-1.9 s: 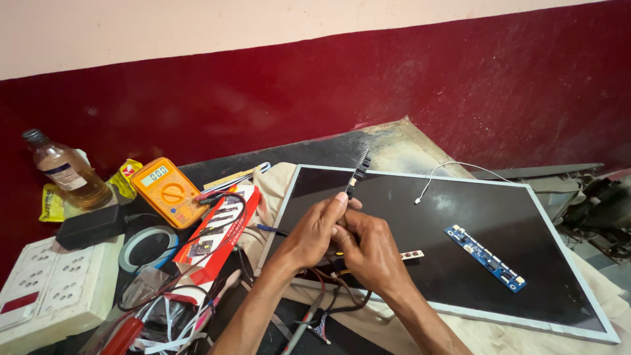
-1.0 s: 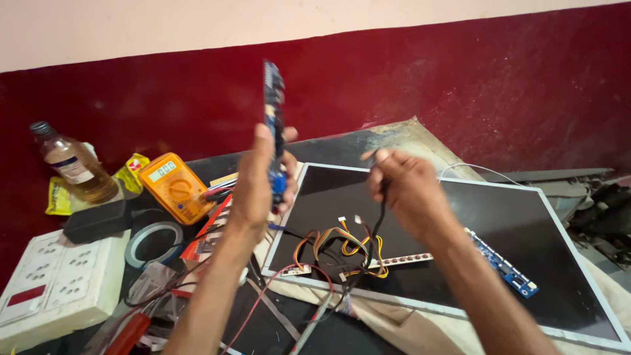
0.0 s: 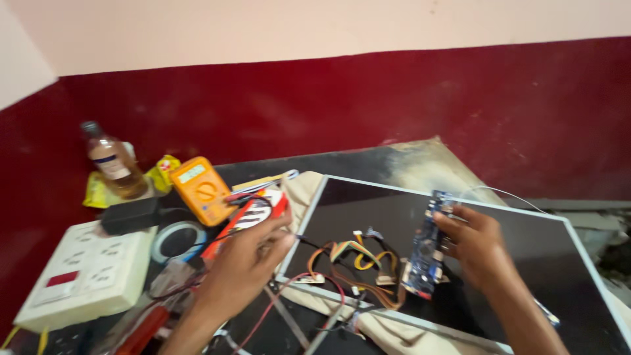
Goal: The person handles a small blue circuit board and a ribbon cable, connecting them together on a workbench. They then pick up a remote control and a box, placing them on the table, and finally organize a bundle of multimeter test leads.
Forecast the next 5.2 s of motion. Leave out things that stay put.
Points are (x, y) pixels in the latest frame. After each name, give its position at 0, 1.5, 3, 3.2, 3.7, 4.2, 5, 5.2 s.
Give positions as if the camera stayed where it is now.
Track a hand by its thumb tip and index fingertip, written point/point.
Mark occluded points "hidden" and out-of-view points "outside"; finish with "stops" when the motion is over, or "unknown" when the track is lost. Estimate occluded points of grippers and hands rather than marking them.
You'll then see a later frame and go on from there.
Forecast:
large blue controller circuit board: (429, 245) (456, 247) stops
white ribbon cable bundled with button strips: (262, 182) (262, 182) (279, 184) (280, 179) (272, 143) (342, 147) (370, 238) (377, 231)
left hand: (287, 245)/(285, 224) (105, 319)/(71, 270) (260, 192)/(261, 179) (261, 193)/(263, 185) (260, 162)/(260, 154) (350, 142)/(349, 136) (377, 239)/(378, 217) (389, 241)/(387, 221)
right hand: (440, 216)/(436, 211) (424, 238)/(419, 218) (429, 291)/(417, 277) (466, 300)/(446, 287) (463, 306)/(450, 286) (416, 250)/(417, 214) (437, 269)/(426, 246) (416, 261)/(411, 236)

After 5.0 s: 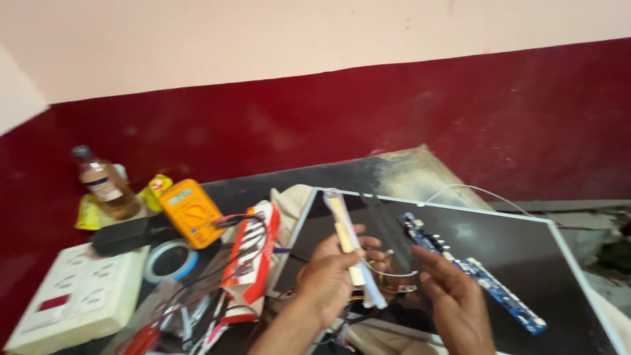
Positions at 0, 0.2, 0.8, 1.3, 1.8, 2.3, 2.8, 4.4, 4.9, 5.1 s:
large blue controller circuit board: (437, 251) (437, 251) (437, 251) (426, 244) (417, 247) (437, 237) (441, 268) hidden (443, 315) (426, 312)
white ribbon cable bundled with button strips: (353, 248) (360, 242) (397, 231) (425, 226) (412, 232) (434, 220) (494, 338) hidden (445, 291) (409, 299)
red and white cardboard box: (250, 258) (250, 258) (250, 258) (261, 251) (258, 257) (292, 243) (306, 263) (338, 259) (342, 252) (342, 247)
left hand: (360, 250)/(361, 227) (372, 251)/(371, 231) (372, 275)/(375, 231) (284, 251)/(273, 225) (276, 251)/(257, 222) (283, 225)/(285, 225) (290, 281)/(298, 252) (350, 297)/(374, 277) (350, 291)/(379, 265) (349, 288)/(373, 264)
right hand: (420, 276)/(411, 254) (399, 269)/(395, 245) (402, 255)/(402, 244) (439, 258)/(447, 230) (420, 262)/(428, 230) (438, 232)/(420, 231) (466, 255)/(425, 258) unknown

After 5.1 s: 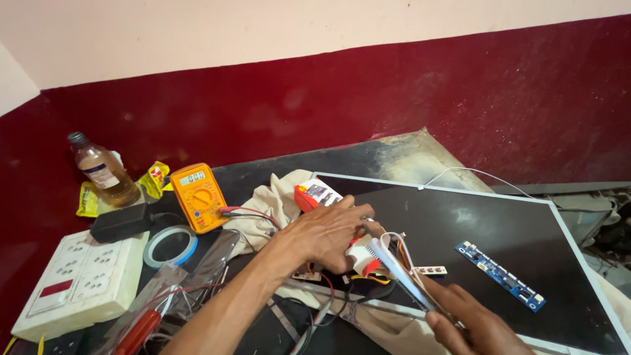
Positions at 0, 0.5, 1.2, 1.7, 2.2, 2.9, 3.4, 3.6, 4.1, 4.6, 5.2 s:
large blue controller circuit board: (419, 284) (401, 270) (414, 262) (392, 252) (387, 257) (384, 262) (374, 257) hidden hidden hidden hidden
white ribbon cable bundled with button strips: (402, 271) (391, 271) (393, 259) (389, 261) (383, 261) (381, 261) (369, 258) (369, 256) (371, 245) hidden hidden
red and white cardboard box: (337, 222) (341, 220) (342, 220) (338, 220) (344, 220) (344, 224) (344, 221) (345, 225) (348, 218) (361, 228) (353, 220)
left hand: (344, 262)/(368, 240) (347, 263)/(377, 240) (352, 259)/(388, 237) (350, 260)/(380, 235) (361, 265)/(383, 240) (352, 269)/(386, 241) (348, 268)/(388, 235) (345, 266)/(389, 220) (335, 242)/(380, 218) (347, 250)/(381, 213) (339, 241)/(379, 202)
right hand: (436, 314)/(428, 281) (419, 323)/(416, 272) (439, 298)/(396, 249) (430, 292)/(387, 256) (385, 289)/(377, 244) (395, 281)/(399, 258) (379, 273)/(387, 247) (375, 279)/(385, 246) (378, 262)/(386, 239) (387, 244)/(395, 224) (393, 237)/(395, 224)

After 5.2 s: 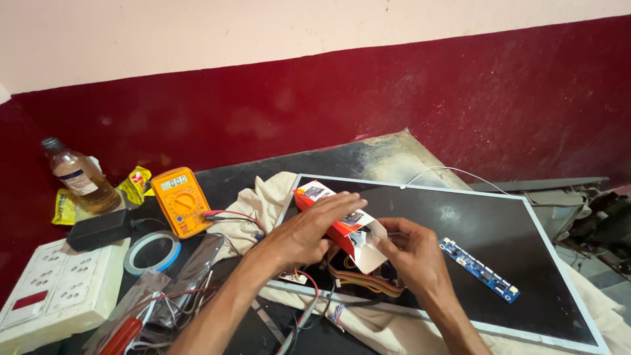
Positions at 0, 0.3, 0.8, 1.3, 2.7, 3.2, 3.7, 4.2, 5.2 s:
red and white cardboard box: (337, 222) (339, 226) (339, 226) (339, 226) (349, 227) (364, 237) (358, 233) (368, 233) (368, 233)
remote control in plastic sleeve: (195, 271) (195, 271) (192, 274) (171, 229) (432, 282) (412, 272) hidden hidden hidden
silver antistatic bag: (136, 306) (136, 306) (136, 306) (136, 306) (136, 306) (136, 306) (136, 306) (142, 294) (320, 307)
left hand: (324, 243)/(363, 204) (302, 272)/(319, 221) (188, 272)/(179, 258) (190, 238)/(172, 205) (348, 253)/(382, 232) (373, 274)/(404, 240) (363, 263)/(391, 220) (146, 298)/(136, 272) outside/(320, 332)
right hand: (377, 237)/(378, 225) (392, 239)/(393, 219) (400, 233)/(399, 223) (406, 232)/(405, 225) (477, 318)/(474, 298) (424, 293)/(431, 259) (404, 255)/(406, 223) unknown

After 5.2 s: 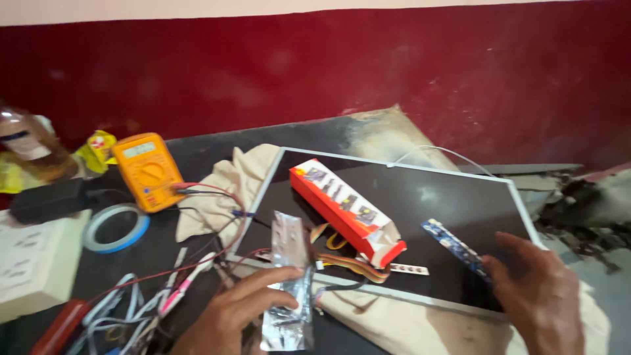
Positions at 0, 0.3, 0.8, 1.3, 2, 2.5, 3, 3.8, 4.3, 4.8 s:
silver antistatic bag: (289, 281) (340, 284) (301, 279) (302, 289) (399, 213) (352, 232) stops
small narrow blue circuit board: (458, 250) (476, 248) (391, 238) (333, 274) (304, 285) stops
bundle of white connector cables: (120, 314) (120, 314) (120, 314) (120, 314) (120, 314) (120, 314) (120, 314) (89, 308) (100, 312) (92, 309)
red and black multimeter test leads: (222, 254) (222, 254) (222, 254) (222, 254) (222, 254) (222, 254) (222, 254) (188, 267) (163, 281) (140, 286)
left hand: (280, 339)/(287, 308) (337, 328)/(343, 291) (299, 314)/(246, 251) (161, 322)/(140, 281) (130, 330)/(125, 291) outside/(129, 289) (106, 335)/(140, 299) (55, 336)/(81, 272) (78, 321)/(95, 268) (69, 326)/(83, 275)
right hand: (487, 258)/(503, 233) (488, 268)/(498, 247) (410, 257)/(417, 239) (355, 272)/(355, 251) (322, 311)/(340, 265) (340, 283)/(353, 246) (355, 266)/(363, 233) (204, 256)/(175, 258) (189, 258)/(176, 259) (175, 257)/(145, 254)

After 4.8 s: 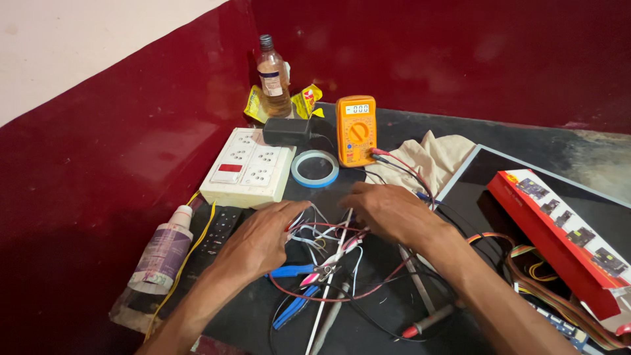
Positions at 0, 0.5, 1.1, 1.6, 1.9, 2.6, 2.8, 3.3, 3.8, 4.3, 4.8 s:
bundle of white connector cables: (314, 232) (321, 228) (344, 195) (352, 198) (357, 207) (362, 215) (363, 215) (370, 201) (393, 170) (415, 178) (429, 183)
red and black multimeter test leads: (380, 237) (393, 231) (393, 231) (393, 231) (393, 231) (421, 239) (420, 237) (415, 237) (425, 247) stops
left hand: (286, 234)/(306, 202) (283, 235)/(298, 200) (306, 229)/(305, 199) (354, 187)/(358, 168) (359, 204)/(370, 186) (368, 218)/(365, 203) (368, 217)/(364, 202) (358, 208)/(366, 187) (386, 185)/(394, 161) (415, 186)/(422, 164) (428, 193)/(435, 177)
right hand: (366, 219)/(344, 205) (366, 219)/(358, 214) (379, 188)/(377, 173) (392, 206)/(379, 197) (406, 207)/(378, 190) (425, 222)/(417, 216) (434, 229)/(406, 211) (416, 240)/(403, 232) (412, 199)/(419, 158) (430, 183)/(432, 160) (442, 180)/(434, 170)

